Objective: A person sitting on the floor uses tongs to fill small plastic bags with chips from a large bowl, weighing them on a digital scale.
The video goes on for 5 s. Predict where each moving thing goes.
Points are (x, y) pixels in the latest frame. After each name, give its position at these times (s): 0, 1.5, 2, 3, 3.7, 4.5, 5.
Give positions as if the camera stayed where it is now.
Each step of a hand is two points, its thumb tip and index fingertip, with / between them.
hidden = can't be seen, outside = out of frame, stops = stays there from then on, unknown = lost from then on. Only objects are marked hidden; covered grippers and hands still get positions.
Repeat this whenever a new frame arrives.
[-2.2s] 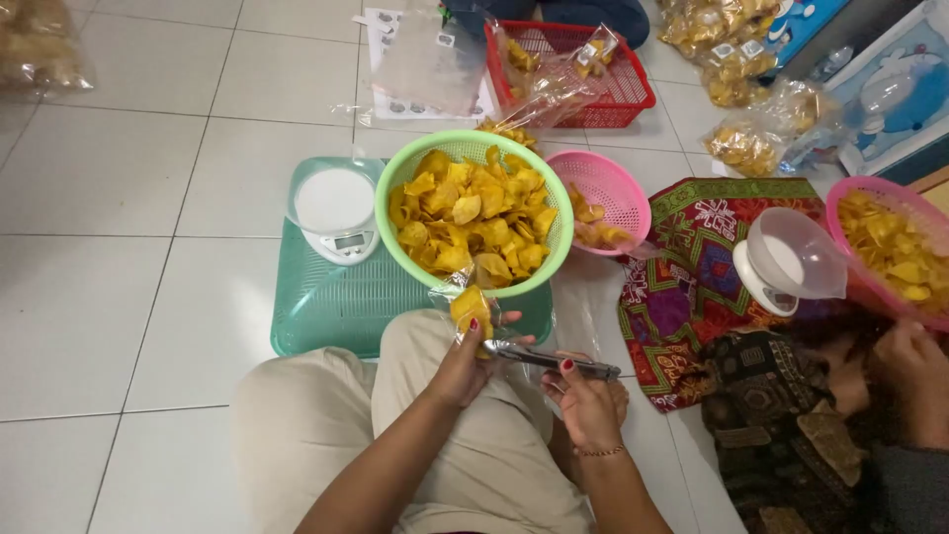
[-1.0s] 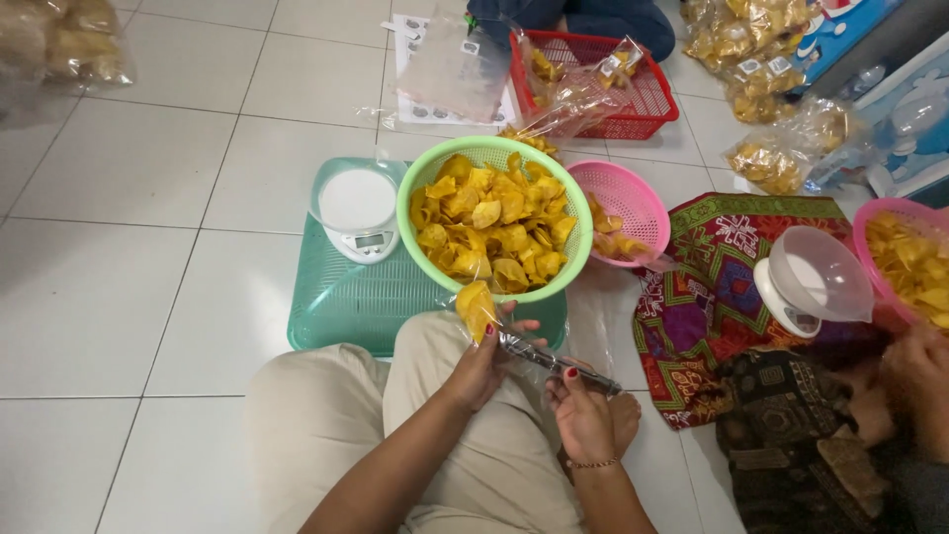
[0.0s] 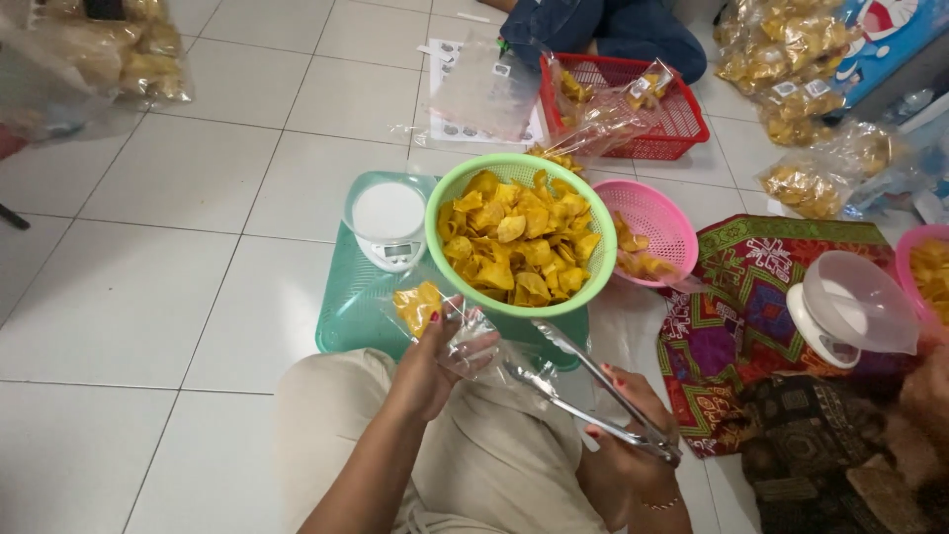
metal tongs: (601, 398) (609, 428) (617, 423) (679, 415) (561, 235) (594, 239) (608, 237)
small clear plastic bag with chips: (452, 335) (472, 366) (454, 359) (445, 355) (486, 375) stops
left hand: (434, 316)/(460, 298) (409, 304)/(412, 288) (383, 303)/(387, 306) (384, 320)/(405, 313) (430, 334)/(452, 330) stops
right hand: (580, 435)/(615, 388) (599, 449)/(618, 424) (611, 450)/(634, 411) (695, 447)/(696, 402) (563, 234)/(572, 230) (596, 238)/(607, 228) (614, 232)/(615, 236)

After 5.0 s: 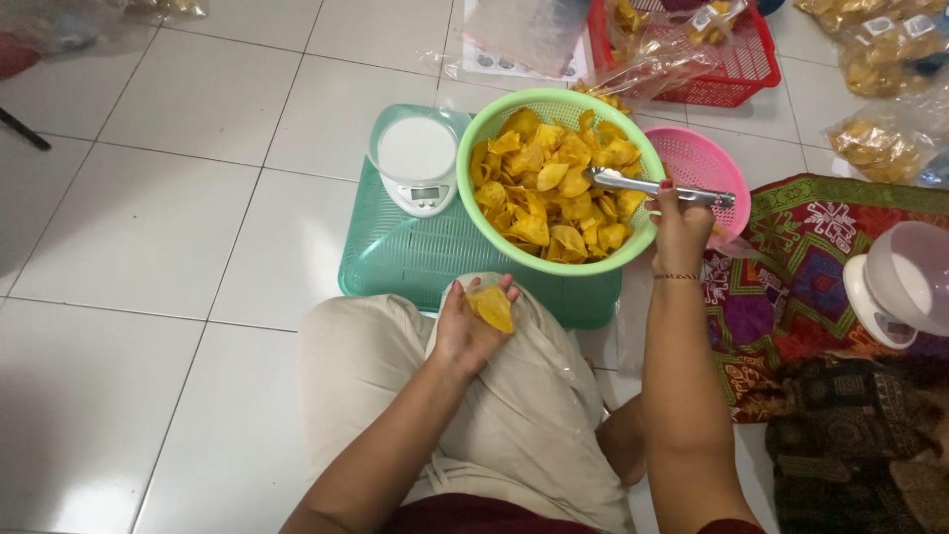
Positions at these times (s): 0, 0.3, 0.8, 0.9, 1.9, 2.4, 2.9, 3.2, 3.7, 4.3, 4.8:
metal tongs: (660, 188) (757, 297) (594, 394) (577, 387) (585, 387) (579, 381) (554, 368) (551, 380) (634, 399) (713, 339) (601, 249)
small clear plastic bag with chips: (512, 334) (478, 308) (498, 323) (499, 323) (500, 322) (499, 324) (496, 319) (491, 317) (472, 307) (455, 304) (522, 361)
yellow oval chip: (552, 175) (606, 270) (501, 312) (490, 305) (488, 306) (482, 299) hidden hidden hidden hidden hidden
left hand: (453, 282)/(480, 276) (419, 272)/(464, 255) (425, 257)/(447, 254) (425, 254)/(448, 246) (421, 256)/(442, 238) (435, 258)/(449, 240) (444, 271)/(452, 251) (445, 269)/(434, 243) (413, 261)/(407, 243) (394, 271)/(414, 254) (453, 296)/(472, 281)
right hand: (668, 182)/(668, 187) (767, 317)/(771, 288) (587, 414)/(593, 398) (565, 404)/(571, 394) (573, 401)/(605, 392) (572, 400)/(595, 394) (542, 382)/(555, 372) (537, 394)/(562, 388) (623, 424)/(662, 406) (694, 348)/(740, 329) (588, 256)/(617, 241)

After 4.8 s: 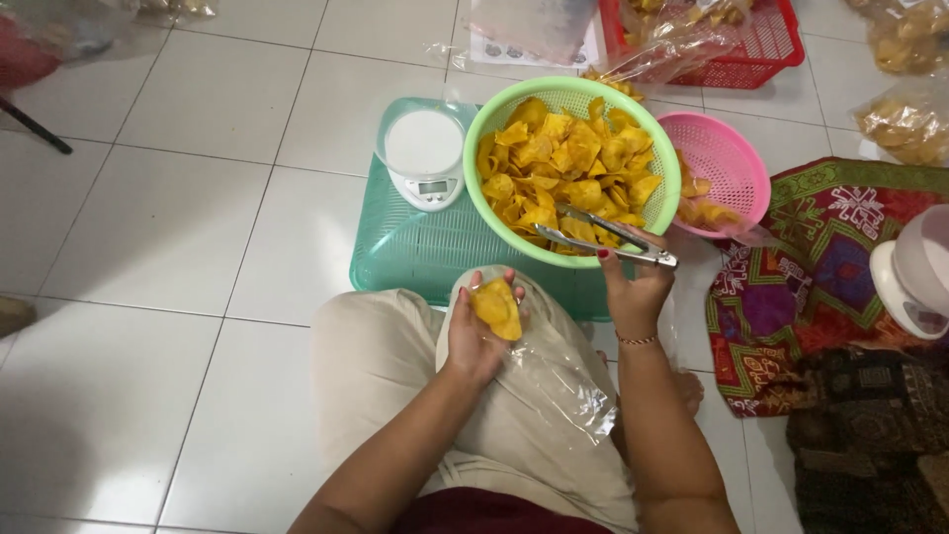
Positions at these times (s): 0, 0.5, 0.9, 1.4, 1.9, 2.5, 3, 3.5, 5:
metal tongs: (608, 239) (606, 228) (620, 227) (587, 204) (608, 209) (608, 246) (618, 231) (647, 228) (632, 237)
right hand: (595, 246)/(625, 230) (601, 243)/(621, 232) (617, 244)/(634, 237) (599, 203)/(612, 195) (612, 207)/(618, 204) (593, 257)/(617, 238) (594, 247)/(636, 212) (624, 255)/(647, 206) (631, 271)/(650, 222)

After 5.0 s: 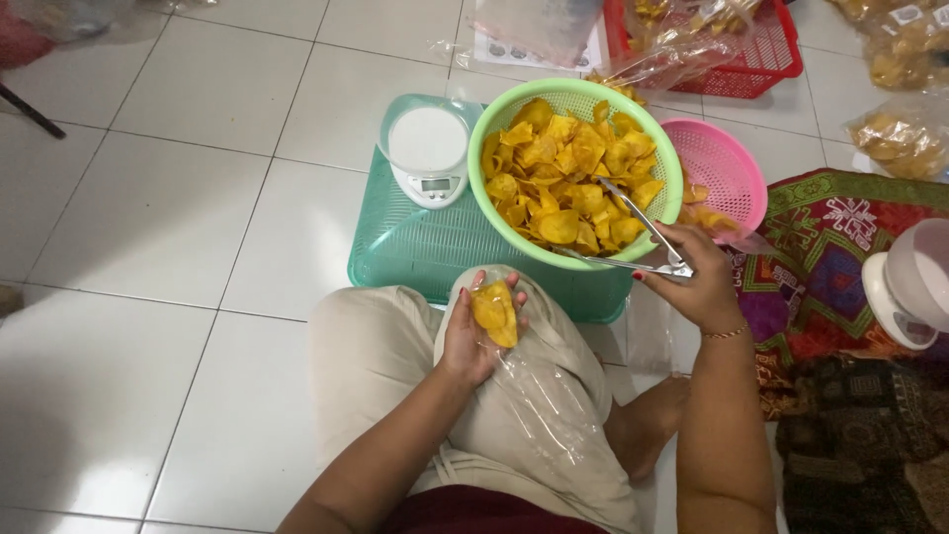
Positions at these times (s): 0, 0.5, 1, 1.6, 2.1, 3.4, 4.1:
metal tongs: (635, 240) (601, 223) (561, 224) (596, 219) (586, 211) (594, 227) (604, 226)
right hand: (633, 274)/(653, 226) (621, 255)/(629, 228) (563, 253)/(581, 178) (621, 238)/(614, 209) (591, 229)/(592, 207) (600, 239)/(606, 219) (614, 236)/(614, 225)

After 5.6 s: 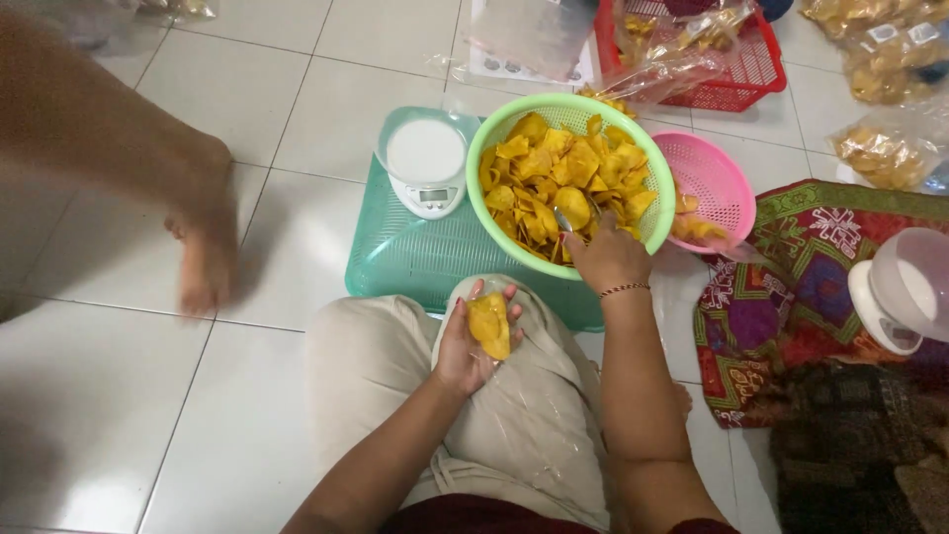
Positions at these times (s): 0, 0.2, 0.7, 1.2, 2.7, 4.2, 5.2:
metal tongs: (572, 223) (573, 222) (578, 229) (585, 225) (601, 223) (576, 224) (596, 234)
right hand: (572, 231)/(614, 217) (570, 226)/(612, 213) (572, 239)/(610, 219) (585, 236)/(612, 221) (587, 250)/(609, 216) (581, 245)/(601, 212) (597, 238)/(624, 223)

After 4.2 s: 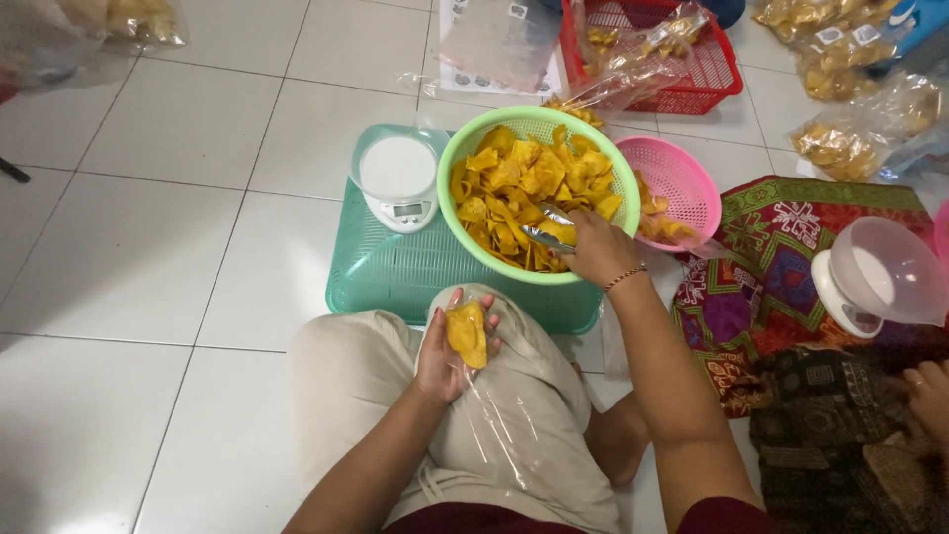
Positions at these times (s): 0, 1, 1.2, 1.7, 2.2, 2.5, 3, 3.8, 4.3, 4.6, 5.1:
metal tongs: (552, 230) (572, 239) (569, 239) (571, 234) (628, 206) (612, 330) (565, 338) (628, 288) (601, 278) (593, 253) (587, 257)
right hand: (558, 251)/(575, 218) (573, 243)/(599, 226) (569, 242)/(597, 230) (576, 243)/(596, 237) (613, 227)/(631, 200) (636, 345)/(610, 311) (534, 382)/(567, 337) (632, 325)/(626, 300) (600, 305)/(633, 282) (597, 256)/(625, 237) (561, 269)/(608, 234)

